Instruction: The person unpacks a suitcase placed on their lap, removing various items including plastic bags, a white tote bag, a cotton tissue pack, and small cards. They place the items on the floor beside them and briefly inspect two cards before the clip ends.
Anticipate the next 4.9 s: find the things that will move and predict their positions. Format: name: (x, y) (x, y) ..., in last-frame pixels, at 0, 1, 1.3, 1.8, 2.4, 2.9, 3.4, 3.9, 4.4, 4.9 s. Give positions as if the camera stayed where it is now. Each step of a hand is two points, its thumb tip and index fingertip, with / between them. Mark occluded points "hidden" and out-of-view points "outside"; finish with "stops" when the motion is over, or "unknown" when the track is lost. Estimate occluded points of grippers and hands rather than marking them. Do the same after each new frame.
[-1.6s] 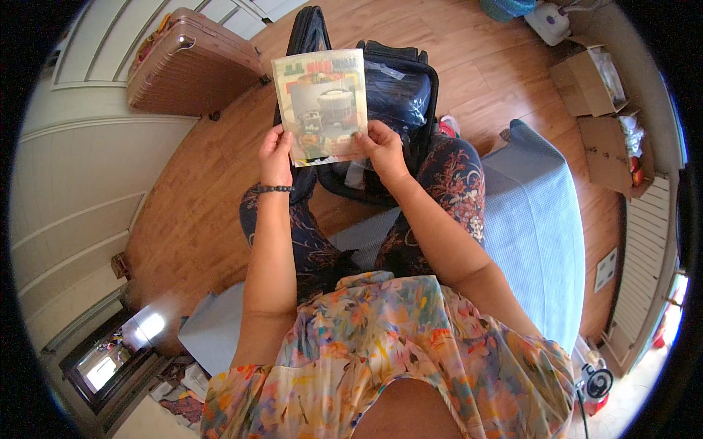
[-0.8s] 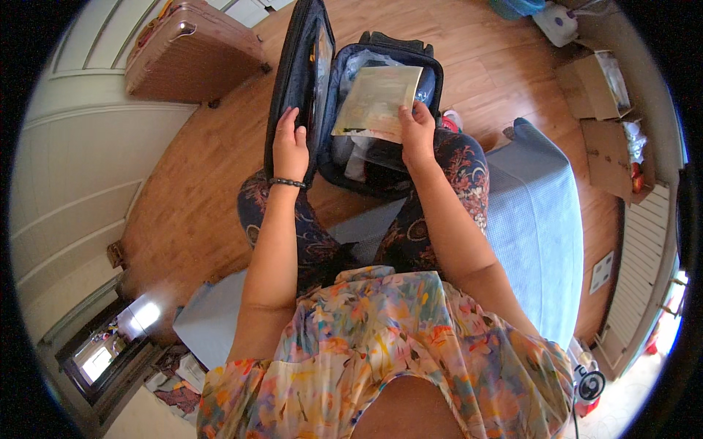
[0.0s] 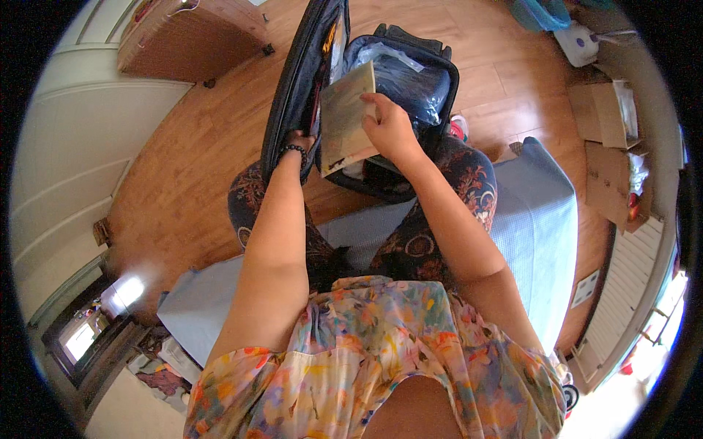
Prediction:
illustrated booklet: (346, 119) (327, 59) (319, 73) hidden hidden hidden hidden hidden hidden hidden
plastic-wrapped dark clothing: (409, 86) (409, 86) (409, 86) (409, 86) (402, 80) (444, 84) (529, 304) (536, 304) stops
left hand: (318, 138)/(306, 134) (316, 139)/(321, 147) (317, 139)/(319, 135) (317, 140)/(319, 129) (307, 146)/(300, 135) (309, 138)/(304, 130) (310, 130)/(306, 119) (334, 155)/(344, 148) (337, 161)/(344, 151) (334, 154)/(339, 144)
right hand: (368, 118)/(367, 94) (303, 95)/(310, 87) (293, 115)/(304, 102) (341, 145)/(345, 120) (413, 101)/(435, 108) (497, 91)/(497, 93) (539, 344)/(544, 333) (443, 151)/(437, 124) (400, 149)/(402, 150) (394, 178)/(401, 168)

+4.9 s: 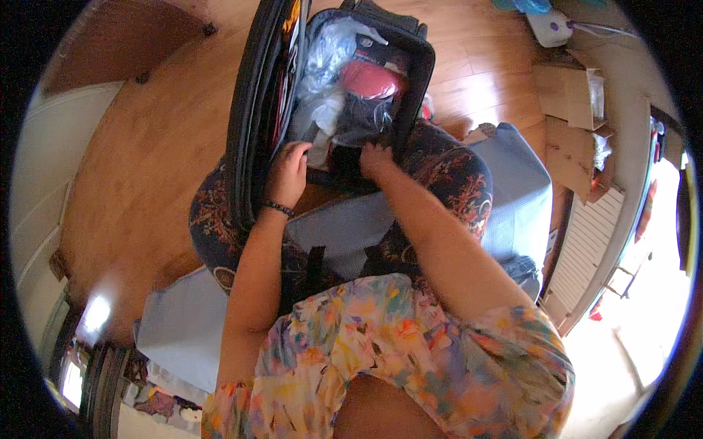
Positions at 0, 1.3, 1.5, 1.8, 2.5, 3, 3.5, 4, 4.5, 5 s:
black suitcase: (332, 101) (332, 101) (332, 113) (335, 127) (418, 252) (418, 252) (418, 252) (418, 252) (369, 169) (317, 121)
clear bag of red and black clothes: (368, 110) (375, 149) (387, 149) (405, 168) (424, 189) (504, 279) (455, 254) (432, 220) (435, 218) (440, 216)
left hand: (304, 156)/(308, 144) (294, 135)/(293, 123) (283, 141)/(284, 118) (255, 149)/(242, 125) (384, 178)/(377, 168) (474, 277)/(485, 250) (388, 185)/(398, 164) (369, 172)/(367, 140) (248, 136)/(234, 110) (192, 135)/(172, 132)
right hand: (362, 166)/(367, 154) (421, 103)/(416, 97) (437, 115)/(433, 111) (449, 137)/(445, 132) (459, 151)/(453, 143) (544, 304)/(548, 293) (443, 337)/(445, 332) (448, 258)/(491, 210) (457, 246)/(490, 216) (464, 244)/(490, 221)

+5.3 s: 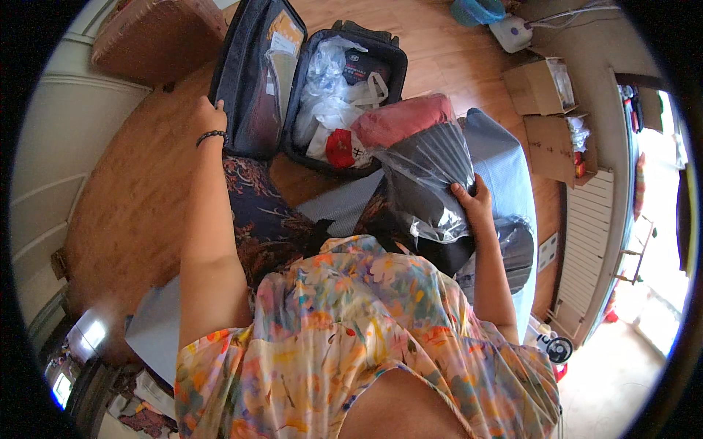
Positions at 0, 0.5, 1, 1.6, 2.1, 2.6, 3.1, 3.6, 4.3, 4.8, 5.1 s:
plastic-wrapped dark clothing: (509, 252) (509, 252) (509, 252) (509, 252) (507, 307) (527, 333) stops
clear bag of red and black clothes: (421, 165) (425, 160) (419, 156) (412, 162) (420, 163) (442, 176) (495, 247) (504, 232) stops
clear plastic carrier bag: (330, 61) (330, 61) (330, 61) (330, 61) (330, 61) (330, 61) (330, 61) (330, 61) (330, 50) (373, 130) (412, 138)
left hand: (220, 99)/(207, 99) (221, 122)/(213, 118) (224, 118)/(203, 105) (379, 124)/(386, 133) (400, 140)/(395, 129) (442, 149)/(441, 129) (389, 132)/(390, 125) (298, 165)/(297, 158) (298, 163)/(299, 157) (344, 121)/(366, 124) (376, 127)/(388, 113)
right hand: (453, 184)/(465, 177) (458, 180)/(468, 177) (452, 174)/(464, 170) (446, 186)/(462, 165) (475, 279)/(484, 276) (481, 206)/(481, 197) (514, 230)/(517, 231) (320, 125)/(320, 106) (339, 55)/(338, 65) (363, 226)/(375, 219) (443, 237)/(447, 203)

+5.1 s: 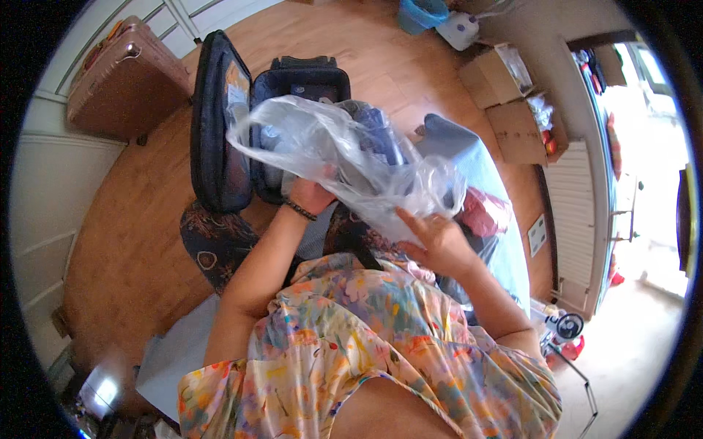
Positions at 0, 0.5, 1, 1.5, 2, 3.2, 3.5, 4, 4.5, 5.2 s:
clear plastic carrier bag: (357, 159) (404, 192) (414, 166) (423, 210) (455, 225) (462, 225) (465, 230) (442, 225) (468, 241) (460, 232)
blue and white packet: (373, 132) (408, 175) (397, 151) (406, 204) (450, 213) (444, 191) (470, 207) hidden hidden hidden
left hand: (324, 155)/(335, 140) (352, 161)/(353, 152) (381, 180)/(394, 168) (361, 285)/(357, 161) (409, 270)/(408, 172) (421, 234)/(408, 148) (409, 254)/(396, 155) (422, 283)/(426, 191) (449, 274)/(456, 205) (348, 202)/(350, 177)
right hand: (407, 246)/(403, 212) (453, 248)/(456, 246) (389, 209)/(385, 201) (462, 212)/(482, 184) (467, 250)/(471, 236) (477, 180)/(465, 177) (482, 202)/(482, 197) (366, 191)/(367, 174) (441, 192)/(437, 184) (444, 234)/(440, 223)

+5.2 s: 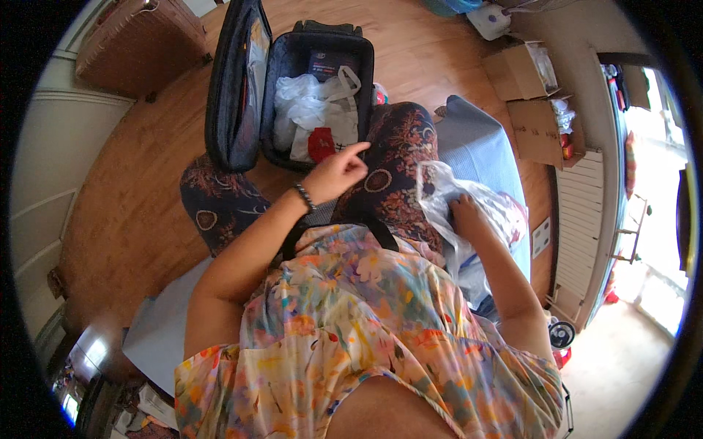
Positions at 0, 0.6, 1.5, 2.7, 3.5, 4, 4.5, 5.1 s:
clear plastic carrier bag: (472, 219) (465, 260) stops
white plastic bag with green-printed packets: (297, 106) (297, 106) (300, 106) (282, 132) (466, 232) (468, 209) (457, 197) (476, 198)
left hand: (363, 173)/(367, 146) (289, 149)/(288, 140) (299, 155)/(295, 134) (246, 137)/(262, 128) (391, 207)/(395, 140) (355, 159)/(382, 140) (341, 153)/(361, 131) (314, 144)/(331, 77)
right hand: (455, 219)/(452, 207) (312, 125)/(309, 120) (289, 146)/(294, 136) (344, 121)/(335, 103) (498, 255)/(552, 216) (497, 242)/(555, 201) (493, 237)/(545, 191) (527, 230)/(564, 193)

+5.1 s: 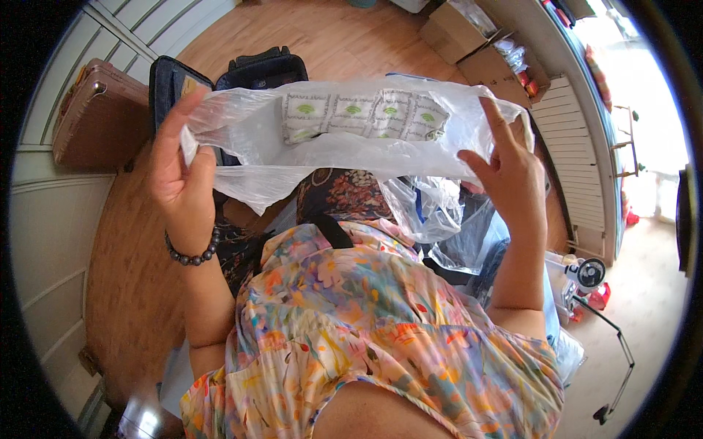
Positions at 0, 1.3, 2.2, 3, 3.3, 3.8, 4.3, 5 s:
black suitcase: (225, 93) (225, 93) (233, 121) (232, 123) (230, 123) (237, 125) (229, 120) (229, 120)
white plastic bag with green-printed packets: (351, 132) (543, 224) (536, 177) stops
white tote bag: (292, 145) (292, 145) (292, 145) (292, 145) (279, 144) (275, 143) (250, 119) (249, 165)
red cloth pouch: (285, 160) (285, 160) (285, 160) (281, 151) (259, 149) (281, 147) (270, 151) (309, 233)
left hand: (205, 145)/(191, 94) (510, 312)/(512, 295) (181, 190)/(168, 190) (184, 198)/(168, 197) (185, 198)/(169, 197) (187, 191)/(173, 190) (208, 155)/(197, 144) (226, 154)/(235, 141)
right hand: (468, 157)/(487, 100) (645, 181)/(644, 169) (276, 136)/(268, 129) (291, 148)/(291, 147) (266, 144)/(255, 131) (288, 138)/(286, 134) (296, 142)/(292, 137) (328, 215)/(309, 155)

